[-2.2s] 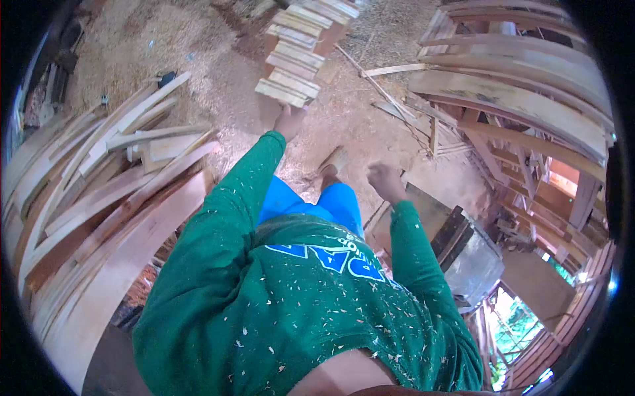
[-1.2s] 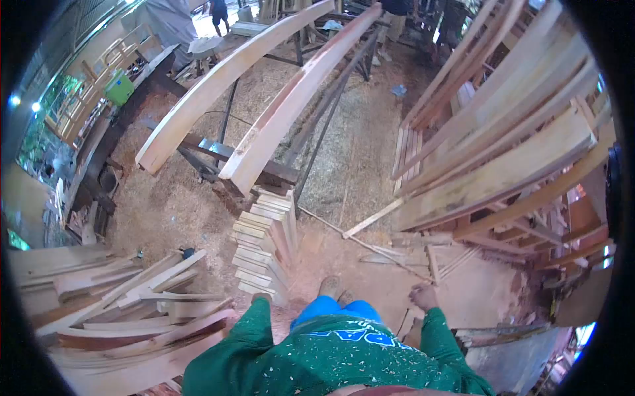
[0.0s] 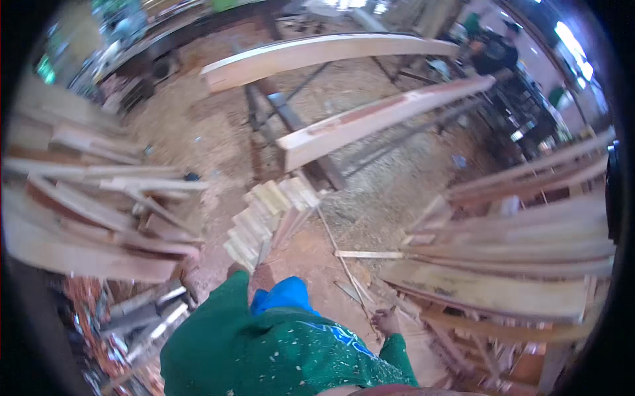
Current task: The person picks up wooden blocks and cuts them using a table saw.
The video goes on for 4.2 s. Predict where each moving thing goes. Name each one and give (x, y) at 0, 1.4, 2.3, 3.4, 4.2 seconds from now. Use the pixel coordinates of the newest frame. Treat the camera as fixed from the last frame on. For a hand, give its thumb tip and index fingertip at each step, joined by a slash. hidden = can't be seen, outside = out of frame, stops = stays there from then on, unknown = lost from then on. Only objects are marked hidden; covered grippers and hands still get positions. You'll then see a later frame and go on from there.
left hand: (246, 265)/(241, 267) (290, 262)/(285, 260) (401, 170)/(399, 171) (475, 131)/(472, 132) (505, 138)/(504, 139)
right hand: (375, 316)/(375, 313) (391, 301)/(390, 301) (456, 223)/(454, 226) (489, 160)/(487, 163) (500, 168)/(499, 170)

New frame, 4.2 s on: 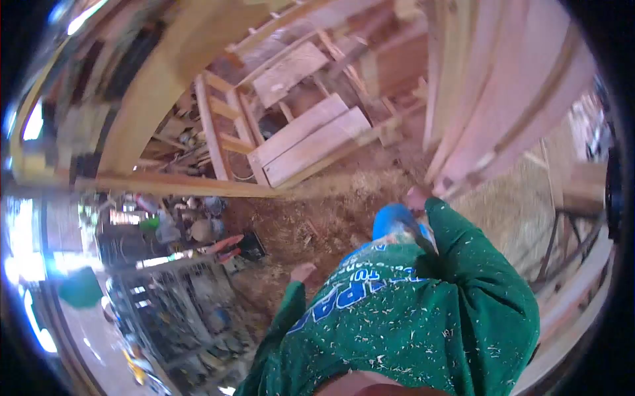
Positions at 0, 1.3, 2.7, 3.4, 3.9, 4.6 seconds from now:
thick pale wooden block with pencil line: (317, 146) (317, 146) (327, 143) (324, 128) (330, 128) (324, 146)
thick yellowish wooden block: hidden hidden hidden hidden (355, 115) (347, 135)
left hand: (315, 274)/(316, 272) (312, 181)/(314, 175) (359, 131)/(373, 129) (346, 121)/(362, 116) (320, 117)/(324, 110) (307, 130)/(313, 126)
right hand: (407, 208)/(411, 205) (344, 188)/(345, 189) (344, 193)/(349, 197) (333, 123)/(353, 122) (332, 129)/(343, 130) (333, 144)/(350, 141)

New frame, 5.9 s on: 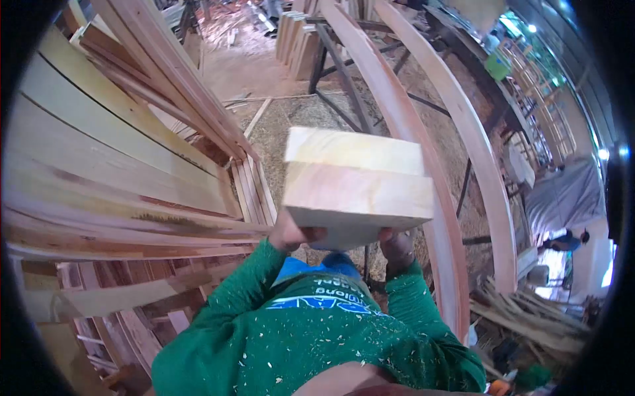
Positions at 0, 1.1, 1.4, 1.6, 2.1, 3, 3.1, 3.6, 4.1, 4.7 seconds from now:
thick pale wooden block with pencil line: (357, 206) outside outside outside outside (214, 11) (213, 15) (201, 26) (196, 30) (215, 19)
thick yellowish wooden block: (354, 150) (313, 2) outside outside (245, 3) (219, 35) (219, 39) (203, 47) (194, 53) (203, 51)
left hand: (325, 232)/(315, 194) outside outside outside outside (207, 17)/(205, 23) (211, 21)/(204, 28) (203, 30)/(194, 35) (198, 27)/(191, 37) (217, 14)/(213, 22)
right hand: (372, 233)/(382, 195) outside/(327, 0) outside outside outside (213, 9)/(203, 13) (214, 13)/(202, 17) (203, 23)/(196, 27) (192, 27)/(195, 32) (217, 15)/(213, 19)

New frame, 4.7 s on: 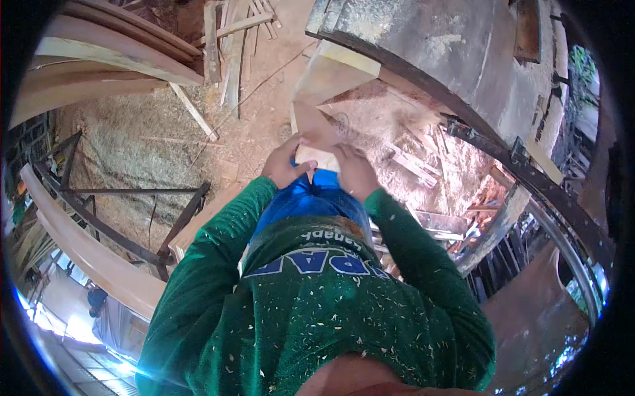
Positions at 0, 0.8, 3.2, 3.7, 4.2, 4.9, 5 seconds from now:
thick pale wooden block with pencil line: (317, 148) (313, 206) hidden hidden hidden hidden hidden
left hand: (315, 165)/(307, 139) (299, 219)/(307, 161) unknown
right hand: (341, 166)/(336, 146) (352, 276)/(349, 231) unknown

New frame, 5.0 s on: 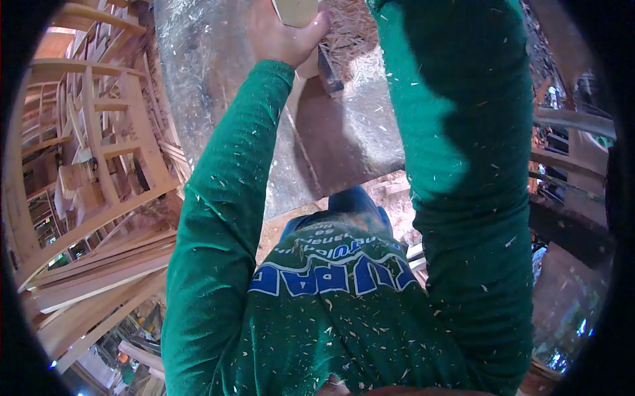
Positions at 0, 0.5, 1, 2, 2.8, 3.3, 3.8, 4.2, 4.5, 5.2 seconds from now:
thick pale wooden block with pencil line: (297, 13) (288, 6) outside outside outside outside outside hidden hidden hidden
left hand: (322, 7)/outside outside outside outside outside outside outside outside outside (197, 43)/(151, 26)

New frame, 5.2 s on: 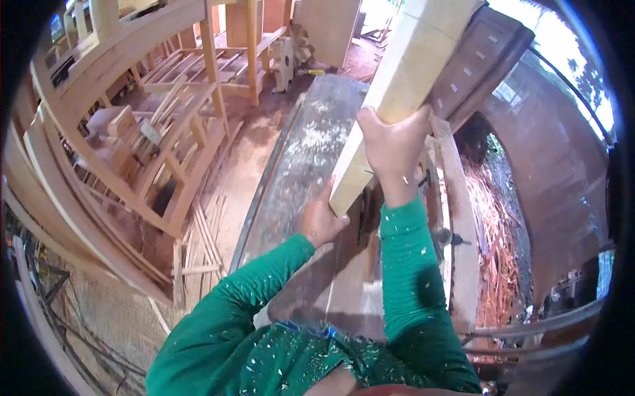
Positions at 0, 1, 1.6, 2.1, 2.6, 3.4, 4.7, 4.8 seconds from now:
thick pale wooden block with pencil line: (402, 89) (318, 394) (191, 381) outside outside hidden (409, 236) (424, 209)
left hand: (346, 215)/(333, 176) (205, 280)/(223, 281) unknown
right hand: (366, 105)/(403, 93) outside (304, 348)/(282, 337) outside/(325, 395) outside unknown

